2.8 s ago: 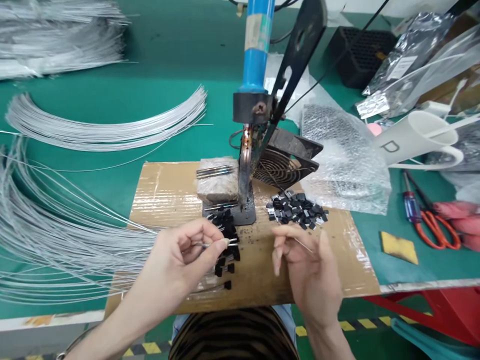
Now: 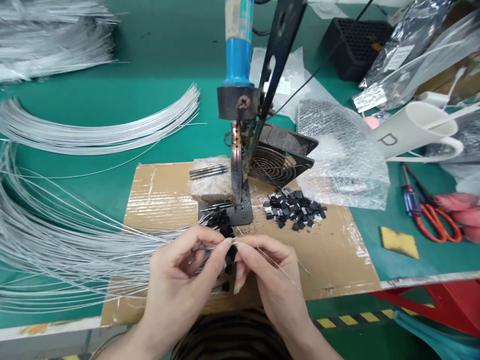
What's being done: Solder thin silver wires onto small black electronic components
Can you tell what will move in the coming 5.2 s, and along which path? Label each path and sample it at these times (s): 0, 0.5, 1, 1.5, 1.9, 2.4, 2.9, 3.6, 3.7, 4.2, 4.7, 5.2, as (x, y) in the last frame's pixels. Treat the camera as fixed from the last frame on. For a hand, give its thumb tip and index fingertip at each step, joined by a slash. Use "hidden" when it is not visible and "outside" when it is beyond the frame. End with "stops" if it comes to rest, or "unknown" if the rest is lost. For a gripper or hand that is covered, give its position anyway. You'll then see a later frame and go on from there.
small bunch of thin silver wires: (124, 227) (124, 225) (124, 224) (125, 224) (124, 225) (139, 228) (135, 228) (136, 228) (136, 228) (136, 226) (136, 224) (135, 217)
thin solder wire: (271, 261) (273, 259) (274, 256) (275, 261) (273, 261) (345, 254) (334, 272) (302, 258) (296, 258) (287, 263) (285, 261) (280, 260)
small black electronic component: hidden hidden hidden hidden hidden hidden (298, 223) (260, 244) (255, 244) (244, 248) (246, 242) (243, 228)
left hand: (225, 244)/(225, 254) (225, 247)/(225, 257) (227, 246)/(227, 255) (226, 246)/(227, 253) (225, 246)/(225, 252) (221, 240)/(220, 240) (224, 242)/(223, 245) (227, 243)/(225, 248) (231, 247)/(230, 251) (236, 248)/(238, 258) (237, 245)/(235, 253) (249, 216)/(236, 217)
right hand: (240, 244)/(234, 246) (242, 246)/(237, 252) (245, 246)/(242, 256) (244, 245)/(240, 248) (244, 245)/(238, 244) (322, 228)/(312, 228) (301, 229)/(299, 231) (261, 235)/(260, 240) (256, 234)/(255, 240) (246, 238)/(247, 243) (258, 232)/(244, 232) (270, 235)/(267, 252)

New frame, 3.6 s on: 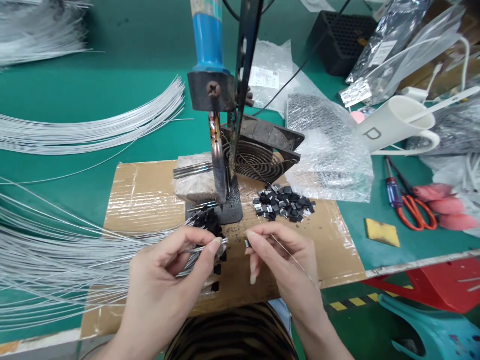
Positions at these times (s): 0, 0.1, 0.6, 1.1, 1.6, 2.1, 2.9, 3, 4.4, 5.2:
small bunch of thin silver wires: (111, 234) (111, 234) (109, 232) (109, 230) (107, 222) (107, 215) (103, 210) (103, 210) (98, 209) (96, 209)
thin solder wire: (289, 255) (284, 256) (275, 261) (272, 259) (268, 258) (269, 256) (272, 250) (272, 251) (268, 254) (266, 252)
small black electronic component: (247, 243) (243, 244) (231, 248) (233, 242) (230, 228) (227, 216) (225, 211) stops
left hand: (215, 244)/(212, 249) (218, 247)/(218, 252) (223, 248)/(224, 259) (224, 245)/(222, 254) (235, 215)/(223, 217) (217, 219)/(218, 225) (214, 213)/(217, 216) stops
right hand: (248, 234)/(247, 239) (243, 234)/(243, 240) (233, 238)/(234, 243) (246, 231)/(232, 232) (258, 234)/(254, 251) (241, 225)/(250, 244) (241, 219)/(247, 237) (241, 219)/(246, 238) stops

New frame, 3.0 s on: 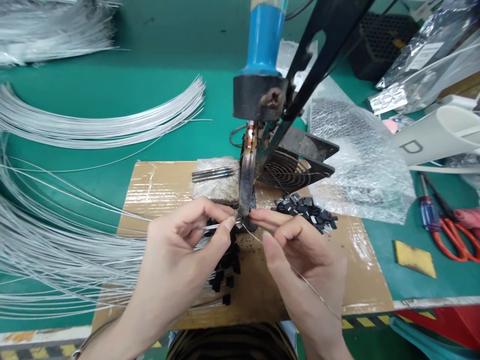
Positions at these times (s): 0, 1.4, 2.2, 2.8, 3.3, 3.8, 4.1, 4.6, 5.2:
small bunch of thin silver wires: (124, 213) (119, 213) (117, 212) stops
thin solder wire: (300, 275) (295, 277) (293, 275) (293, 274) (292, 276) (293, 276) (291, 276) stops
right hand: (263, 233)/(270, 256) (260, 237)/(268, 257) (261, 234)/(266, 257) (260, 234)/(264, 255) (260, 233)/(263, 255) (261, 234)/(265, 256) (260, 234)/(263, 255) stops

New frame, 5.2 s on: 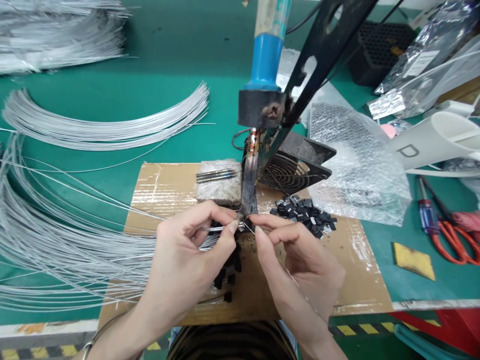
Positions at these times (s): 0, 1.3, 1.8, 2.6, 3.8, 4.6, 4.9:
small bunch of thin silver wires: (127, 208) (127, 209) (128, 209) (129, 211) (128, 211) (99, 236) hidden
thin solder wire: (289, 273) (286, 276) (287, 276) (286, 274) (286, 274) (353, 246) (375, 258)
small black electronic component: (247, 224) (247, 225) (247, 225) (247, 222) (247, 222) (220, 227) hidden
left hand: (236, 226)/(240, 231) (237, 226)/(239, 234) (238, 225)/(239, 231) (239, 222)/(237, 227) (235, 223)/(236, 228) (195, 240)/(205, 238) (182, 228)/(187, 221)
right hand: (258, 235)/(261, 251) (257, 238)/(259, 252) (257, 239)/(259, 251) (256, 235)/(259, 251) (256, 234)/(259, 250) (383, 245)/(344, 234) (415, 261)/(356, 238)

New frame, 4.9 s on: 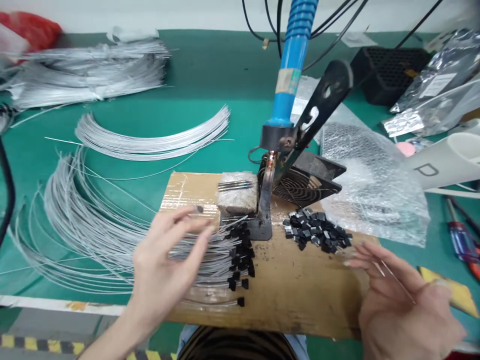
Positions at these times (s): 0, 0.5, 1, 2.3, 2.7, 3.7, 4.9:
thin solder wire: (394, 277) (375, 261) (368, 261) (363, 261) (361, 263) (288, 300) (318, 286)
small bunch of thin silver wires: hidden hidden (157, 153) (154, 162) (125, 159) (122, 258) (135, 247)
left hand: (205, 228)/(211, 222) (202, 146)/(196, 137) (207, 133)/(200, 126) (220, 147)/(214, 138) (193, 153)/(191, 158) (215, 281)/(203, 294) (245, 272)/(247, 286)
right hand: (438, 282)/(372, 254) (404, 258)/(361, 249) (385, 252)/(352, 249) (369, 251)/(346, 250) (373, 252)/(348, 251) (245, 281)/(250, 296) (341, 273)/(286, 270)

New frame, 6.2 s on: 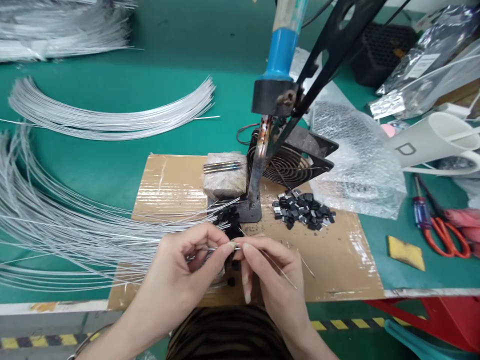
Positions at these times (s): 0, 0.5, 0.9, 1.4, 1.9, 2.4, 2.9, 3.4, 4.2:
thin solder wire: (275, 266) (273, 261) (276, 260) (277, 259) (279, 259) (280, 258) (279, 262) (278, 261) (282, 258)
small bunch of thin silver wires: (120, 252) (121, 252) (122, 250) (123, 249) (124, 250) (124, 246) stops
right hand: (245, 249)/(234, 245) (244, 246)/(238, 248) (246, 247)/(240, 256) (249, 245)/(240, 247) (248, 239)/(240, 252) (257, 237)/(241, 236) (248, 244)/(240, 244) (249, 244)/(242, 247) (253, 242)/(247, 248)

